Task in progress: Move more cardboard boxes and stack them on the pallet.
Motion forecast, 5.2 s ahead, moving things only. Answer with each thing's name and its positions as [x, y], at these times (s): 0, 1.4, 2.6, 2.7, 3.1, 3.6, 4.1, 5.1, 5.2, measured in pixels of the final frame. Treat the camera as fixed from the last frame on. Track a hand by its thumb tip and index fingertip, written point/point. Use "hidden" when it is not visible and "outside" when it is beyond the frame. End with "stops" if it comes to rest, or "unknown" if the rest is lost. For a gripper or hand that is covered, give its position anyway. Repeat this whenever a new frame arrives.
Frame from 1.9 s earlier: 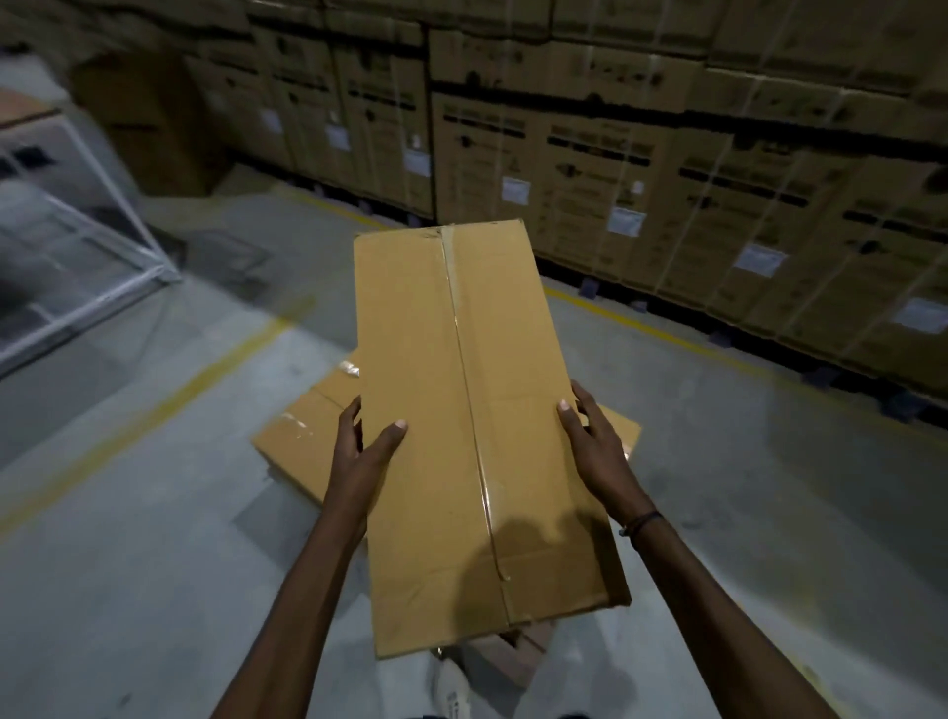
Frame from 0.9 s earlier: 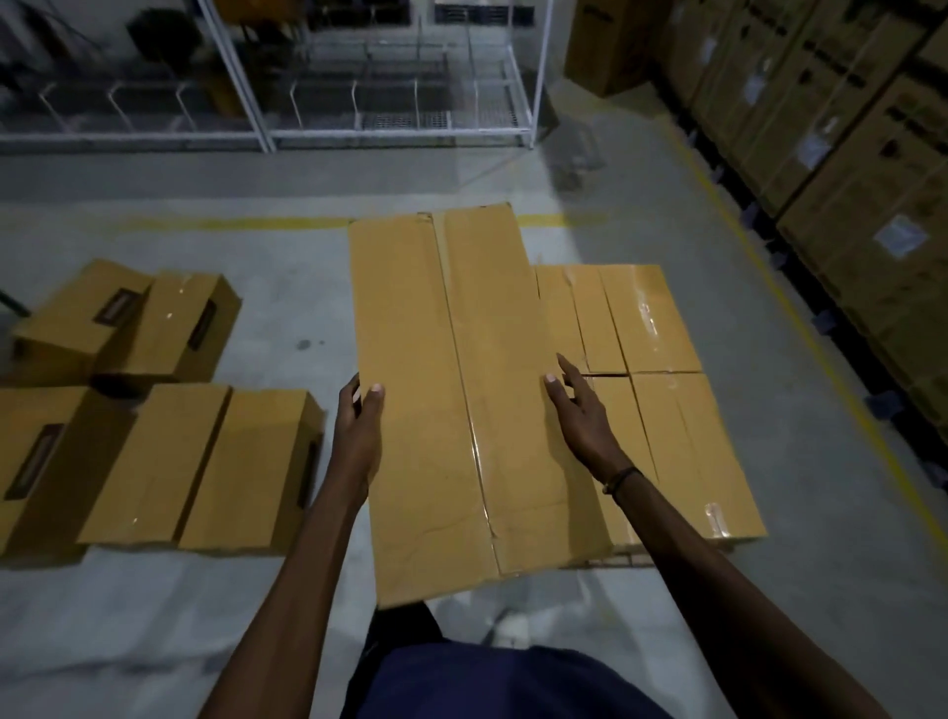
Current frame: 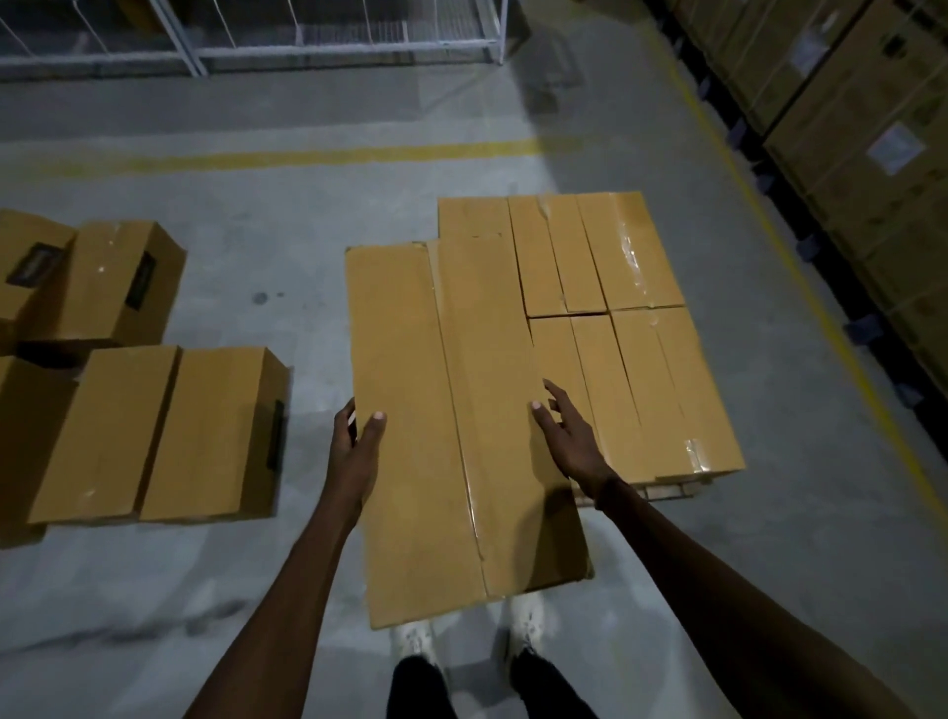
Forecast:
brown taped cardboard box: [456, 418] [499, 424] [493, 412] [493, 411] [493, 409] [491, 396] stops
left hand: [382, 413]/[366, 398] [466, 421]/[454, 411] [472, 462]/[453, 448] [472, 467]/[453, 454] [471, 467]/[454, 455] [471, 454]/[453, 444] [468, 453]/[452, 447] [316, 486]/[318, 472] [270, 510]/[275, 496]
right hand: [537, 404]/[541, 378] [545, 420]/[552, 410] [541, 484]/[551, 452] [540, 490]/[552, 453] [547, 506]/[553, 453] [547, 493]/[553, 453] [554, 470]/[562, 441] [513, 457]/[506, 447] [479, 452]/[472, 445]

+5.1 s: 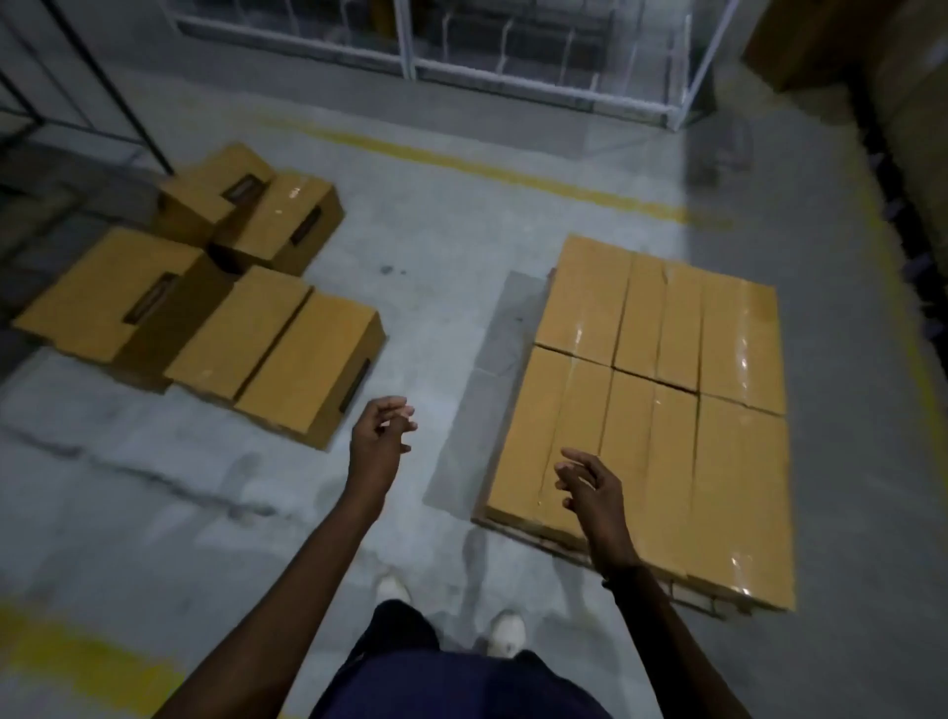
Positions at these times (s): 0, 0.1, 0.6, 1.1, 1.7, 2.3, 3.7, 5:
brown taped cardboard box: [314, 363] [314, 363] [314, 363] [314, 363] [314, 363] [337, 383] [397, 183] [512, 47]
left hand: [401, 417]/[406, 407] [362, 418]/[369, 411] [216, 380]/[223, 375] [193, 300]/[199, 300] [254, 315]/[250, 318] [293, 351]/[285, 347] [307, 94]/[302, 77] outside
right hand: [563, 466]/[560, 455] [535, 448]/[531, 441] [367, 366]/[367, 364] [319, 284]/[332, 284] [324, 322]/[349, 322] [328, 361]/[354, 362] [393, 92]/[424, 93] outside

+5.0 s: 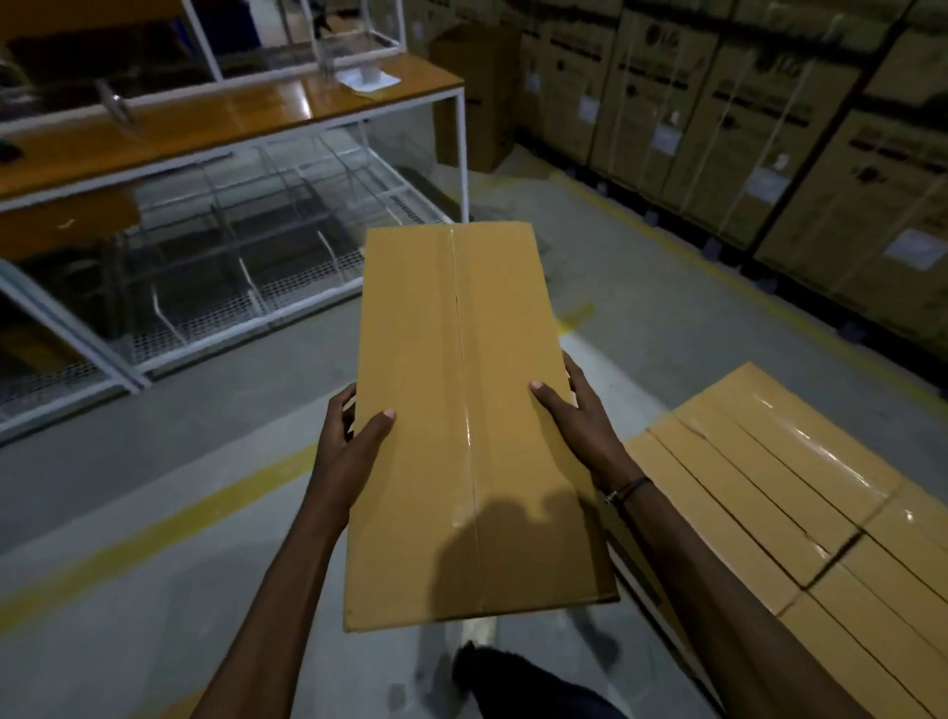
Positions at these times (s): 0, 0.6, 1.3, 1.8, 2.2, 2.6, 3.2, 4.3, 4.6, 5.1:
brown taped cardboard box: [465, 408] [495, 261] [593, 223] [725, 235] [814, 239] [870, 249] [943, 325] outside outside outside
left hand: [388, 407]/[364, 381] [442, 238]/[432, 219] [564, 169]/[569, 158] [710, 171]/[721, 164] [808, 163]/[827, 162] [883, 156]/[902, 163] outside outside outside outside
right hand: [538, 378]/[559, 347] [550, 240]/[578, 236] [631, 204]/[663, 201] [761, 206]/[799, 221] [841, 185]/[882, 213] [888, 187]/[920, 215] outside outside outside [925, 478]/[923, 502]

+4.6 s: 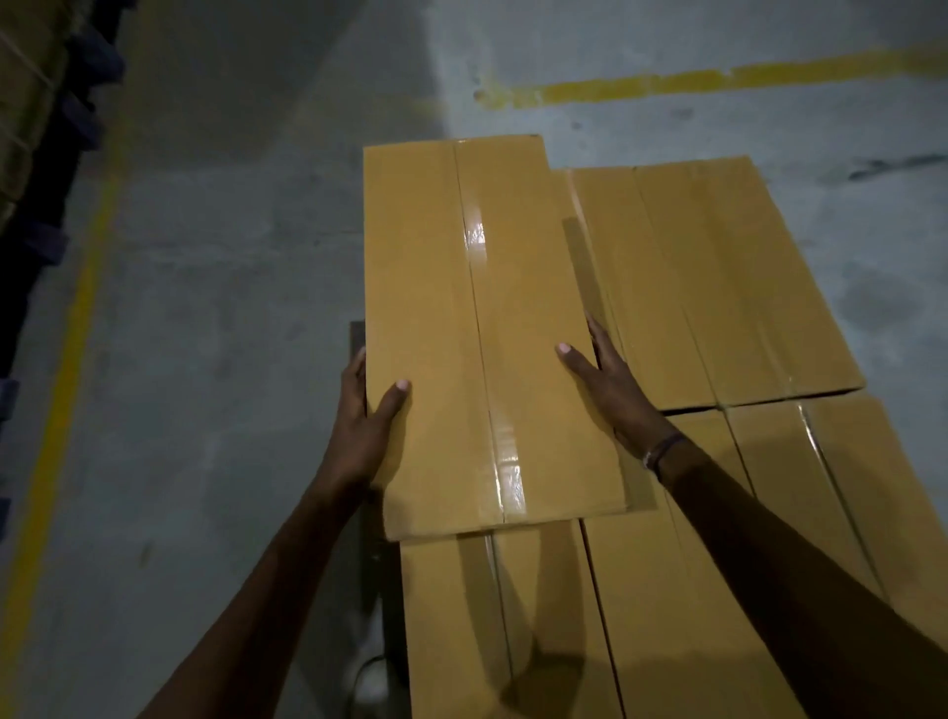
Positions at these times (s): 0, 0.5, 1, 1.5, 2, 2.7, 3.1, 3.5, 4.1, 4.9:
brown taped cardboard box: [481, 326] [478, 317] [460, 237] [463, 240] [461, 239] [461, 252] stops
left hand: [403, 377]/[366, 345] [396, 452]/[371, 413] [380, 346]/[359, 321] [387, 352]/[362, 327] [393, 362]/[365, 336] unknown
right hand: [562, 343]/[582, 310] [592, 431]/[597, 403] [561, 329]/[570, 311] [564, 335]/[576, 317] [571, 348]/[579, 331] unknown

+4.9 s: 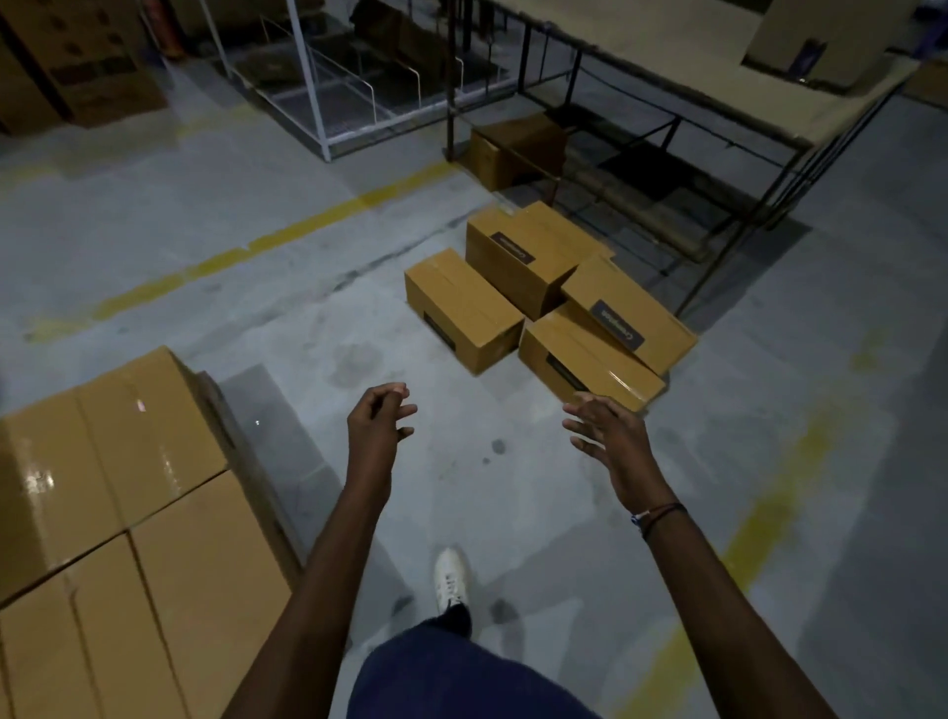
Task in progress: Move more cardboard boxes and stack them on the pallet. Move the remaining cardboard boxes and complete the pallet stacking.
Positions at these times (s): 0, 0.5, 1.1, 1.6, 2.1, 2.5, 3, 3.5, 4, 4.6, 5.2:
brown taped cardboard box: [464, 307] [464, 307] [464, 307] [464, 307] [464, 307] [464, 305] [449, 241] [439, 177] [462, 254] [622, 469] outside
left hand: [397, 392]/[408, 391] [435, 266]/[441, 270] [448, 201]/[437, 227] [444, 242]/[431, 261] [449, 293]/[434, 308] [449, 296]/[437, 304] [434, 224]/[417, 234] [431, 154]/[402, 168] [497, 236]/[467, 284] [743, 472]/[761, 526] outside
right hand: [584, 401]/[574, 398] [576, 255]/[568, 261] [531, 190]/[531, 196] [496, 221]/[504, 226] [483, 278]/[490, 278] [481, 282]/[486, 283] [473, 210]/[475, 215] [464, 117]/[454, 119] [477, 171]/[446, 175] [616, 376]/[580, 400] outside

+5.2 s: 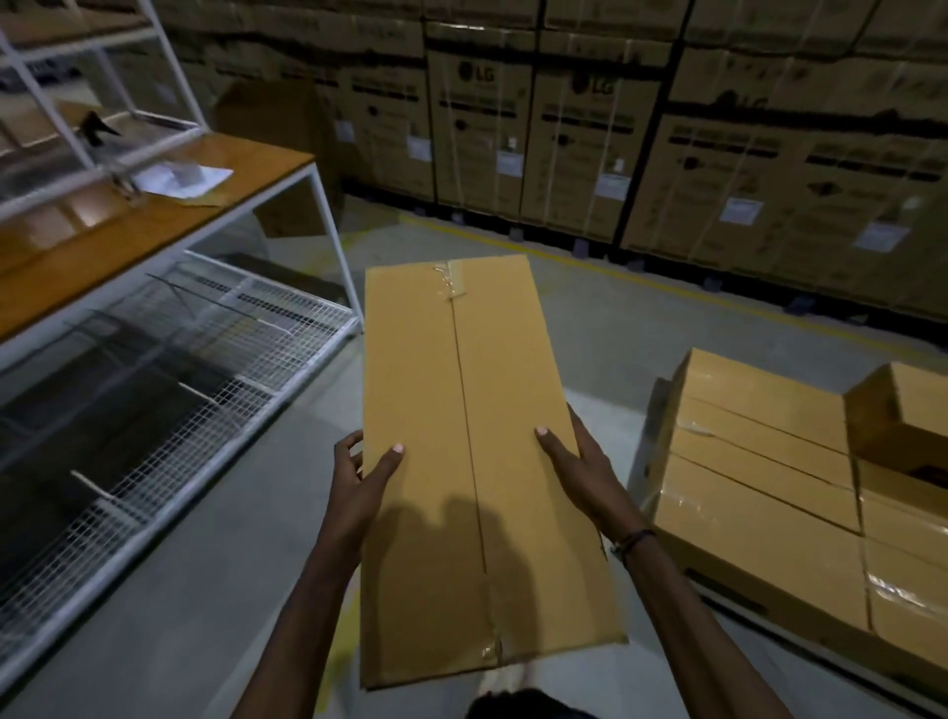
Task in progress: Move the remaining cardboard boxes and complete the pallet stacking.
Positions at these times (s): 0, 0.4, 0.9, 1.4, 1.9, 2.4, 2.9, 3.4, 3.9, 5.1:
brown taped cardboard box: [471, 452] [495, 316] [532, 212] [631, 181] [719, 171] [773, 174] [815, 214] [828, 287] [809, 328] [801, 325]
left hand: [400, 445]/[370, 428] [436, 316]/[411, 309] [494, 212]/[481, 211] [610, 179]/[604, 178] [710, 178]/[708, 179] [772, 191]/[774, 196] [808, 230]/[811, 234] [811, 298]/[813, 300] [791, 335]/[793, 337] [754, 323]/[760, 328]
right hand: [544, 423]/[558, 395] [554, 302]/[562, 292] [578, 215]/[592, 218] [668, 200]/[692, 217] [747, 204]/[770, 226] [787, 211]/[802, 242] [819, 261]/[829, 289] [821, 331]/[826, 357] [800, 368]/[805, 392] [751, 359]/[751, 379]

